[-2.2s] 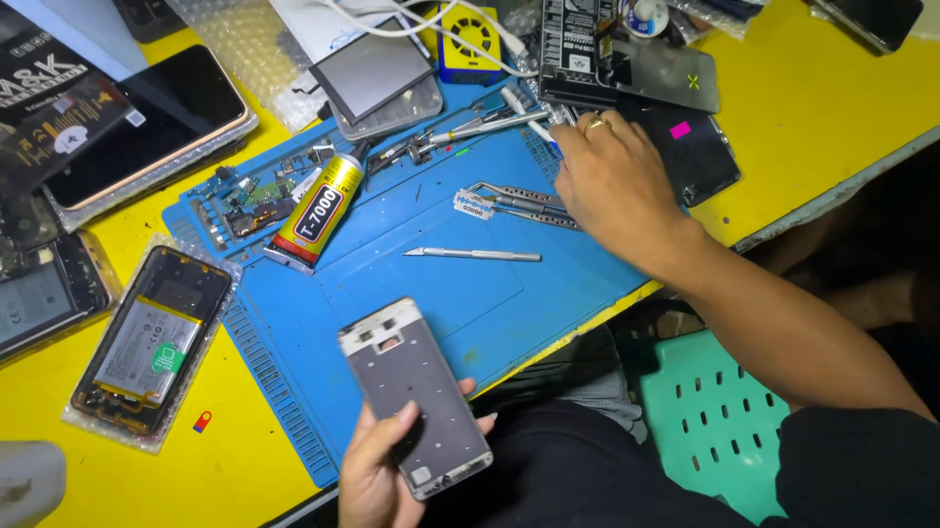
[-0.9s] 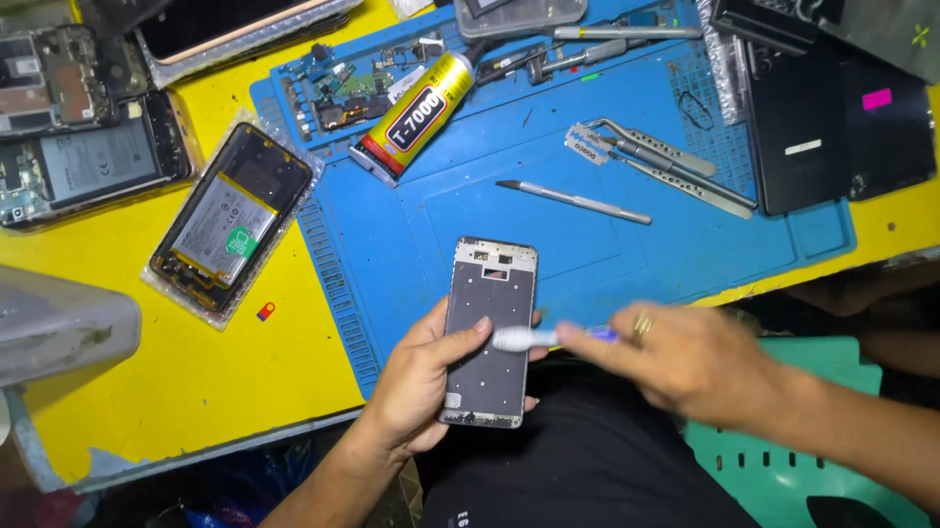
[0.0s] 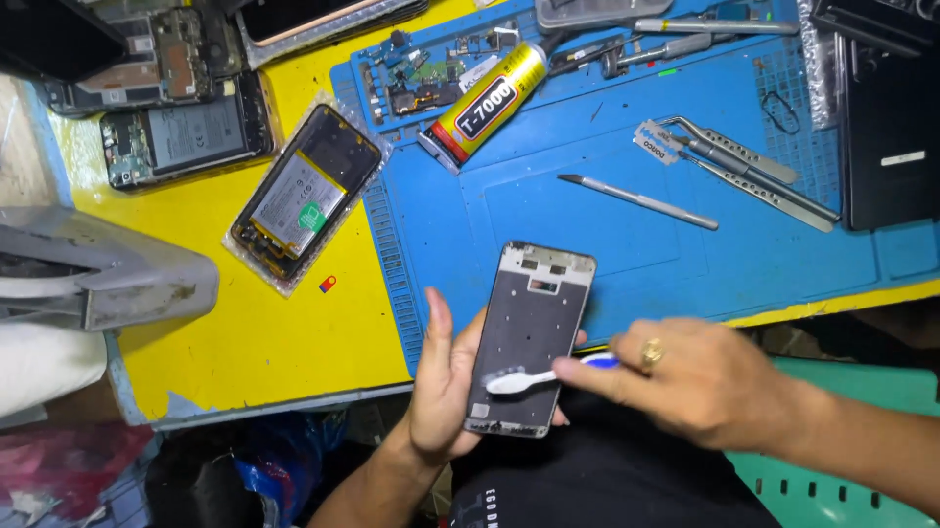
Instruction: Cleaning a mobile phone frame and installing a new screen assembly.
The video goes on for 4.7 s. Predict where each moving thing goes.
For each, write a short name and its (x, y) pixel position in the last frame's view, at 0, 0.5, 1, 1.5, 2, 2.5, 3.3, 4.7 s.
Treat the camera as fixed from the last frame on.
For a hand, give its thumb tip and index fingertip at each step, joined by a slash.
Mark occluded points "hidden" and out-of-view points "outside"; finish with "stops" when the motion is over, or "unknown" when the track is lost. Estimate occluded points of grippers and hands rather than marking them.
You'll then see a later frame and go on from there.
grey phone mid-frame: (530, 340) (486, 328) (531, 277) (586, 294) (565, 281) (562, 269) (558, 266) (562, 276)
white and blue toothbrush: (573, 368) (725, 138) (685, 136) (731, 135) stops
silver craft knife: (640, 201) (640, 201) (640, 201) (597, 192) (580, 262) (547, 291) (535, 290) hidden
left hand: (437, 303)/(557, 305) (444, 332)/(498, 278) (541, 335)/(488, 253) (575, 348)/(528, 262) (539, 352)/(496, 260) (517, 351)/(480, 272) (511, 346)/(481, 275) (510, 329)/(486, 275)
right hand: (621, 349)/(575, 335) (751, 163)/(735, 135) (716, 149)/(705, 112) (605, 205)/(600, 182) (573, 273)/(548, 248) (518, 287)/(507, 272) (510, 296)/(504, 274) (534, 333)/(519, 321)

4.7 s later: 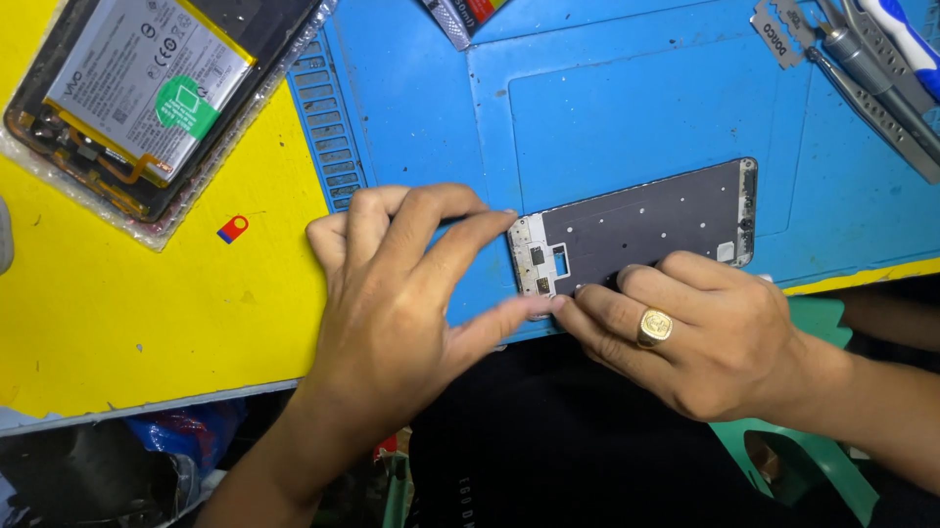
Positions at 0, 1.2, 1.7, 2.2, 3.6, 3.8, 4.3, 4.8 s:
grey phone mid-frame: (634, 235) (636, 239) (706, 260) (568, 186) (612, 356) (589, 356) (569, 336) (573, 330)
silver craft knife: hidden (751, 217) outside (760, 237) (723, 274) (727, 260) (722, 255) (722, 239)
left hand: (542, 306)/(511, 224) (555, 288)/(509, 214) (673, 301)/(668, 252) (559, 276)/(593, 164) (536, 368)/(591, 284) (632, 436)/(603, 272) (642, 399)/(571, 262) (647, 394)/(576, 259)
right hand: (581, 315)/(560, 297) (630, 263)/(630, 254) (888, 167)/(899, 149) (714, 234)/(675, 223) (672, 286)/(640, 261) (667, 262)/(642, 245) (650, 251)/(644, 243) (663, 233)/(636, 223)

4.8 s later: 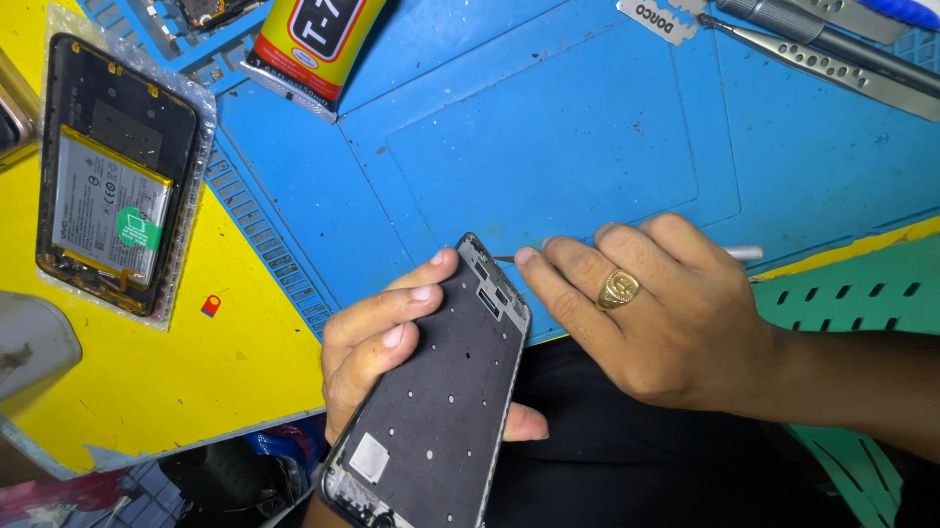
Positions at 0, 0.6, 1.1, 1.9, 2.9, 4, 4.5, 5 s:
grey phone mid-frame: (432, 393) (430, 392) (441, 403) (509, 423) (474, 417) (442, 394) stops
silver craft knife: (629, 257) (632, 267) (652, 299) (661, 310) (653, 295) (650, 271) (614, 227) (613, 209)
left hand: (544, 434)/(401, 338) (542, 430)/(405, 338) (544, 434)/(409, 372) (561, 438)/(492, 494) (551, 437)/(439, 411) (560, 414)/(420, 324) (554, 412)/(418, 320) (551, 413)/(414, 313)
right hand: (545, 269)/(529, 257) (554, 294)/(534, 271) (573, 328)/(550, 299) (600, 343)/(565, 314) (568, 331)/(546, 305) (553, 300)/(536, 286) (526, 268)/(509, 245) (518, 254)/(502, 235)

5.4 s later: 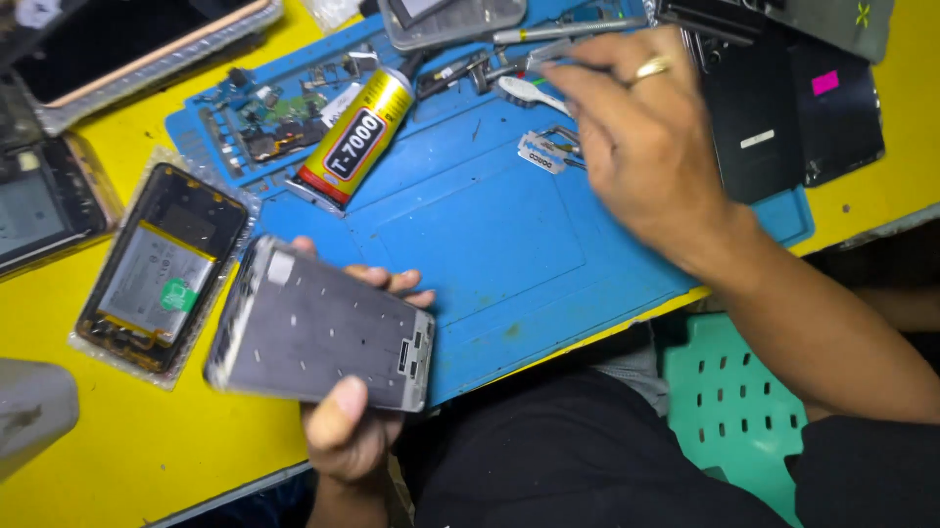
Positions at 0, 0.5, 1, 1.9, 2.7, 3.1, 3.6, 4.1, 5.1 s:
grey phone mid-frame: (323, 326) (301, 288) (241, 336) (292, 357) (362, 341) (424, 373) (431, 394) (451, 406) (419, 312)
white and blue toothbrush: (540, 97) (605, 129) (465, 378) (485, 415) (512, 391) (537, 212) (562, 198) (468, 294) (540, 123)
silver craft knife: (602, 70) (576, 77) stops
left hand: (357, 385)/(302, 251) (195, 347)/(312, 233) (128, 444)/(188, 256) (170, 432)/(254, 280) (261, 351)/(393, 293) (337, 355)/(445, 313) (347, 378)/(451, 334) (375, 380)/(475, 350) (462, 359)/(418, 268)
right hand: (575, 100)/(546, 86) (598, 157)/(588, 134) (502, 391)/(451, 363) (530, 390)/(470, 383) (534, 372)/(488, 367) (571, 228)/(514, 224) (576, 207)/(539, 195) (504, 301)/(434, 314) (551, 87)/(596, 71)

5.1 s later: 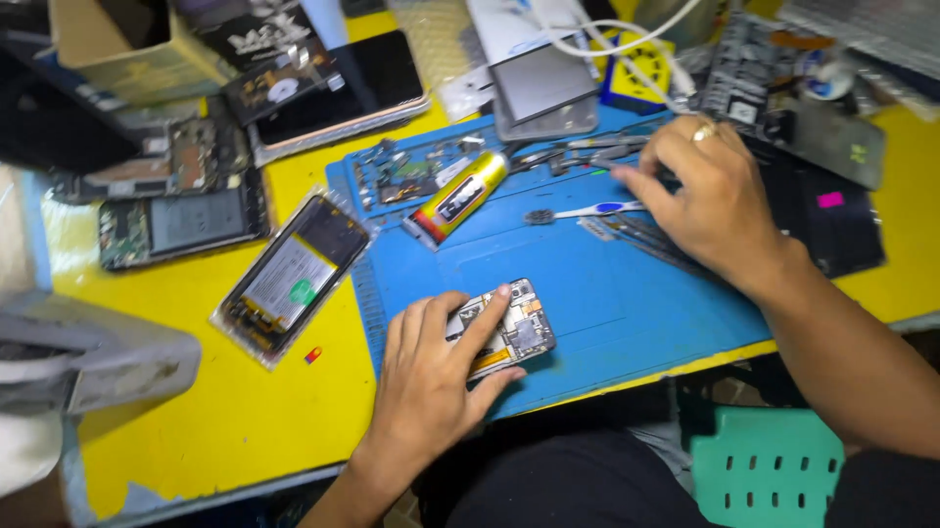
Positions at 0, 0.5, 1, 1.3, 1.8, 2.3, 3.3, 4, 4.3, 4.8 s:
black phone cover with battery: (294, 276) (294, 276) (294, 276) (294, 276) (294, 276) (294, 276) (294, 281) (283, 386) (291, 333) (281, 331)
bubble wrap sleeve: (295, 279) (295, 279) (295, 279) (295, 279) (295, 279) (295, 279) (295, 279) (290, 248) (355, 167) (368, 225)
red-backed screen assembly: hidden hidden hidden hidden hidden hidden hidden (292, 251) (356, 172) (361, 228)
left hand: (522, 376)/(503, 293) (704, 512)/(757, 498) outside (487, 461)/(483, 420) unknown
right hand: (614, 179)/(649, 172) (874, 28)/(861, 54) outside/(869, 22) (629, 200)/(658, 227) (581, 234)/(612, 254) (601, 206)/(620, 231) (446, 238)/(457, 220) (327, 178)/(328, 178) (392, 105)/(410, 99) (473, 215)/(479, 216)

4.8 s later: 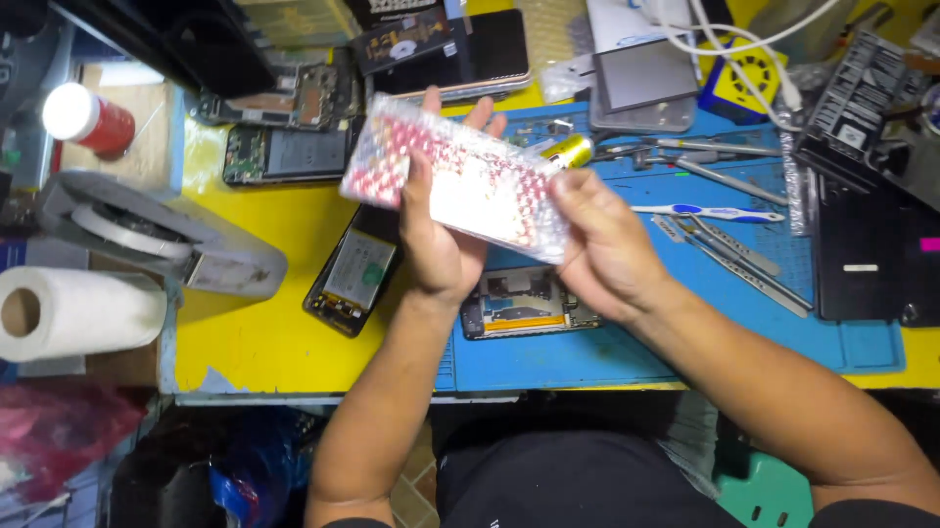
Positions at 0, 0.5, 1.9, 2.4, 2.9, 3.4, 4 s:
grey phone mid-frame: (532, 304) (532, 304) (536, 297) (532, 298) (562, 292) (519, 300) (533, 307)
bubble wrap sleeve: (458, 179) (433, 117) (375, 175) stops
red-backed screen assembly: (452, 179) (553, 218) (771, 217) (732, 238) (655, 273) (574, 280) (552, 309)
left hand: (414, 165)/(435, 98) (355, 82)/(435, 24) (527, 346)/(522, 255) (502, 322)/(493, 248) (540, 265)/(549, 229) (511, 332)/(482, 213) (556, 352)/(527, 241)
right hand: (555, 186)/(560, 189) (600, 236)/(597, 207) (844, 211)/(734, 184) (789, 248)/(677, 208) (720, 286)/(608, 245) (601, 348)/(583, 242) (582, 381)/(572, 258)

